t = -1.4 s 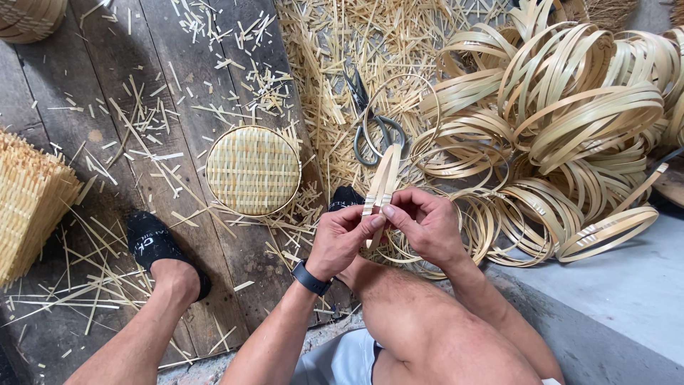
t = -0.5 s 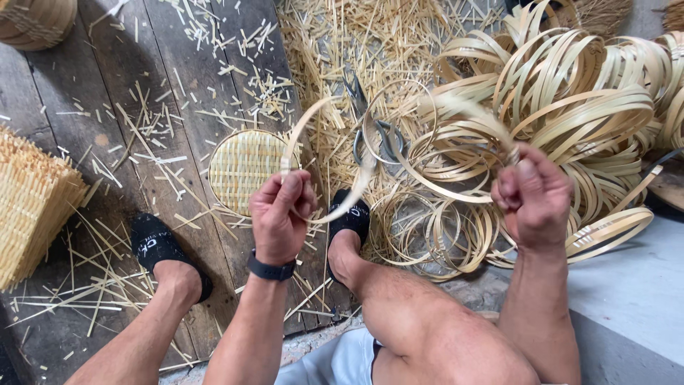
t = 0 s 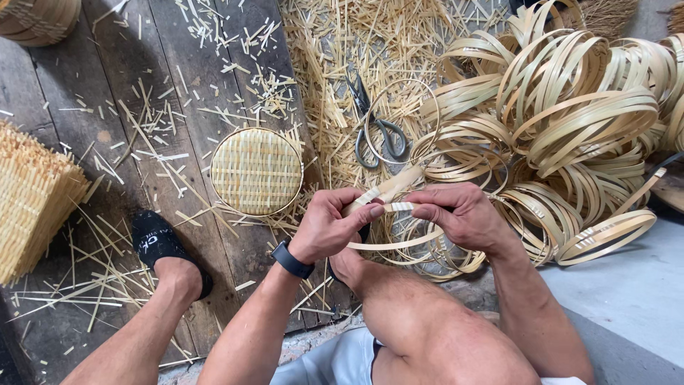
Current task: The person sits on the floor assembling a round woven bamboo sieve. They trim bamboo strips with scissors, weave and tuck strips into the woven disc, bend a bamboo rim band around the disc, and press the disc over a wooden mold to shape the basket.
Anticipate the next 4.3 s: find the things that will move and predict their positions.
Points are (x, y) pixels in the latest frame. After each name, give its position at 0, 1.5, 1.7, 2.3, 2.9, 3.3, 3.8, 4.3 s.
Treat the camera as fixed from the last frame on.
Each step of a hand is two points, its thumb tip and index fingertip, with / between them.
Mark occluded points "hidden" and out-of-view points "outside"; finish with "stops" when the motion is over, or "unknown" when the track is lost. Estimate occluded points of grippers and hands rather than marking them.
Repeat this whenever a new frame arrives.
notched bamboo rim band: (393, 209) (301, 203) (296, 228) (251, 208) (253, 188) (249, 183) (252, 177) (254, 162)
left hand: (378, 211)/(380, 207) (283, 184)/(270, 169) (215, 139)/(260, 172) (167, 125)/(204, 178) (201, 144)/(201, 168) (180, 145)/(196, 169) (174, 157)/(202, 171) (208, 134)/(207, 127)
right hand: (416, 213)/(407, 199) (315, 179)/(309, 162) (258, 166)/(257, 151) (203, 151)/(205, 134) (283, 121)/(300, 152) (289, 125)/(301, 154) (297, 125)/(301, 154) (300, 163)/(303, 160)

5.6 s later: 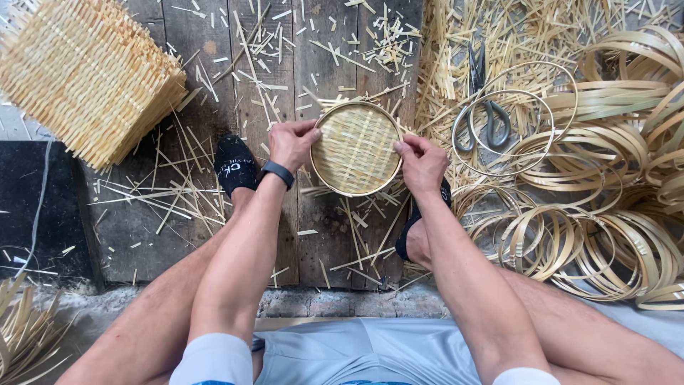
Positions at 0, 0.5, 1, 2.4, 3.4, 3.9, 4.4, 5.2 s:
round woven bamboo disc: (356, 150) (356, 150) (356, 150) (352, 138) (376, 124) stops
notched bamboo rim band: (356, 149) (358, 156) (356, 156) (358, 149) (372, 126) (374, 122) (383, 101) (389, 142)
left hand: (318, 130)/(315, 117) (316, 141)/(312, 135) (315, 140)/(310, 136) (346, 96)/(343, 113) (362, 135)/(324, 108) (363, 135)/(323, 113) (365, 137)/(369, 124) (376, 146)/(379, 132)
right hand: (398, 145)/(405, 137) (400, 150)/(404, 136) (395, 147)/(401, 135) (390, 125)/(413, 111) (391, 133)/(419, 123) (399, 124)/(422, 115) (412, 68)/(431, 73) (406, 146)/(404, 117)

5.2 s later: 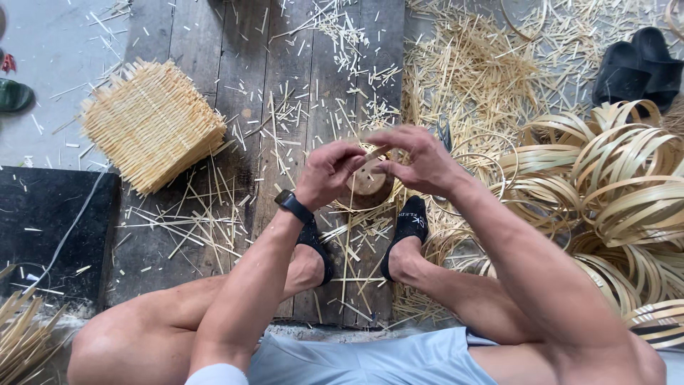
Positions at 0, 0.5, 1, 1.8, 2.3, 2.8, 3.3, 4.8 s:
round woven bamboo disc: (363, 180) (363, 180) (363, 180) (364, 166) (362, 166) (361, 168) (361, 159) (365, 164)
round wooden mold: (367, 180) (367, 180) (367, 180) (368, 164) (366, 163) (365, 166) (365, 158) (368, 164)
dark metal scissors: (446, 144) (446, 144) (446, 144) (446, 144) (446, 144) (446, 144) (445, 166) (415, 163)
notched bamboo rim band: (369, 160) (407, 217) (410, 174) hidden hidden hidden hidden hidden
pair of thin bamboo hoops: (481, 171) (481, 171) (481, 171) (476, 168) (477, 174) (505, 242) hidden hidden
left hand: (360, 164)/(362, 155) (405, 212)/(402, 214) (402, 163)/(400, 155) (384, 179)/(372, 140) (377, 185)/(372, 142) (380, 185)/(368, 149) (380, 175)/(360, 136) (373, 187)/(380, 151)
right hand: (380, 162)/(378, 142) (421, 223)/(411, 207) (427, 176)/(424, 164) (459, 159)/(455, 159) (462, 203)/(458, 199) (453, 199)/(463, 188) (429, 189)/(438, 189) (424, 168)/(435, 163)

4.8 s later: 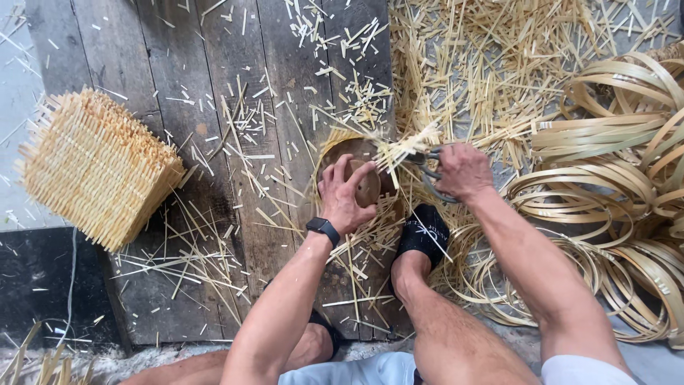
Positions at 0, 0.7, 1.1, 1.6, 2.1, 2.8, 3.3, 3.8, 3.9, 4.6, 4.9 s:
round woven bamboo disc: (358, 176) (359, 180) (361, 186) (361, 185) (358, 183) (356, 187) (352, 185) (353, 185) (353, 185) (372, 190) (370, 190)
round wooden mold: (360, 180) (361, 181) (362, 186) (363, 186) (362, 184) (361, 187) (358, 188) (358, 188) (358, 188) (372, 196) (370, 195)
dark metal scissors: (422, 163) (413, 166) (413, 166) (419, 165) (418, 163) (412, 168) (418, 163) (427, 147) (456, 126) (469, 123) (469, 123)
left hand: (371, 210)/(373, 165) (375, 206)/(369, 158) (361, 217)/(380, 171) (371, 217)/(370, 164) (380, 211)/(375, 163) (377, 211)/(365, 160) (369, 221)/(371, 169) (370, 220)/(372, 172) (367, 195)/(344, 154) (351, 149)/(346, 148) (332, 181)/(323, 176)
right hand: (436, 165)/(450, 156) (430, 168)/(445, 156) (432, 172)/(443, 159) (446, 165)/(450, 159) (436, 169)/(451, 159) (436, 172)/(444, 161) (437, 163)/(446, 158) (433, 158)/(447, 157) (437, 152)/(469, 148) (396, 171)/(404, 171) (399, 195)/(402, 197)

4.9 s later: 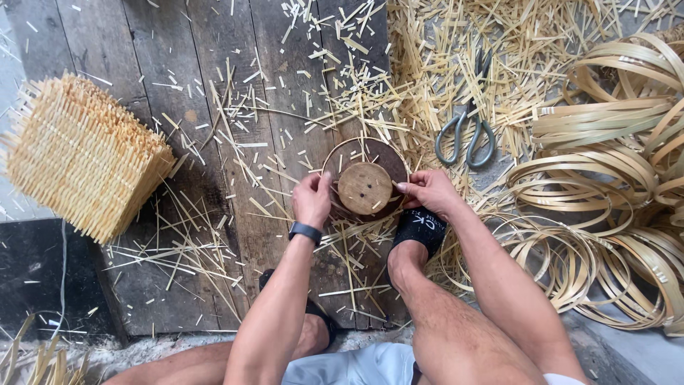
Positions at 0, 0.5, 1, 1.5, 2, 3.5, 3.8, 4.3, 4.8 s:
round woven bamboo disc: (366, 179) (362, 178) (348, 178) (322, 173) (263, 117) outside outside hidden hidden
round wooden mold: (366, 184) (362, 176) (359, 177) (364, 178) (413, 179) (339, 151) (339, 151) hidden hidden
square woven bamboo mat: (81, 156) (81, 156) (81, 156) (81, 156) (81, 156) (84, 135) (52, 140) (335, 155) (332, 167)
left hand: (327, 169)/(317, 164) (330, 187)/(334, 189) (335, 197)/(336, 190) (312, 173)/(321, 159) (252, 148)/(257, 148) (183, 169)/(169, 167) (108, 152)/(104, 142) (318, 175)/(290, 155) (298, 175)/(283, 163)
right hand: (396, 184)/(399, 186) (400, 181)/(397, 179) (392, 180)/(404, 173) (367, 184)/(360, 180) (436, 181)/(416, 174) (377, 170)/(370, 185) (389, 166)/(383, 175) (376, 160)/(381, 152) (384, 165)/(397, 152)

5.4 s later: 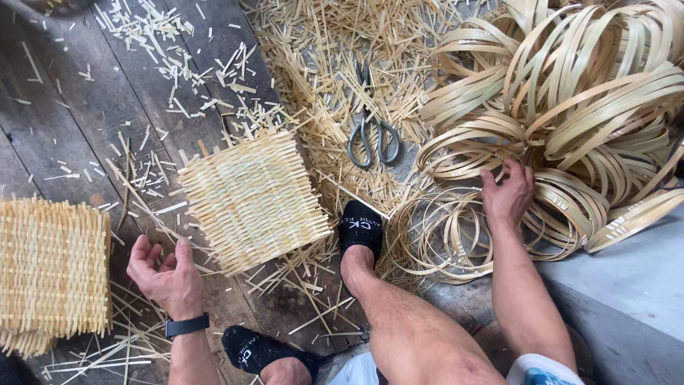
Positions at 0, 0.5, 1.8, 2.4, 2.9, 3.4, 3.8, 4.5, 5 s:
notched bamboo rim band: hidden (422, 165) (313, 207) (296, 227) (262, 220) (256, 190) stops
left hand: (184, 239)/(146, 236) (326, 234)/(317, 211) (237, 167)/(268, 186) (229, 192)/(227, 217) (174, 212)/(195, 220) (209, 200)/(205, 198) (213, 201)/(205, 200) stops
right hand: (486, 172)/(505, 163) (447, 194)/(452, 180) (302, 158)/(297, 148) (317, 165)/(330, 190) (314, 192)/(310, 187) (291, 172)/(292, 160) (291, 173)/(294, 162) (285, 170)/(289, 162) (283, 171)/(288, 159)

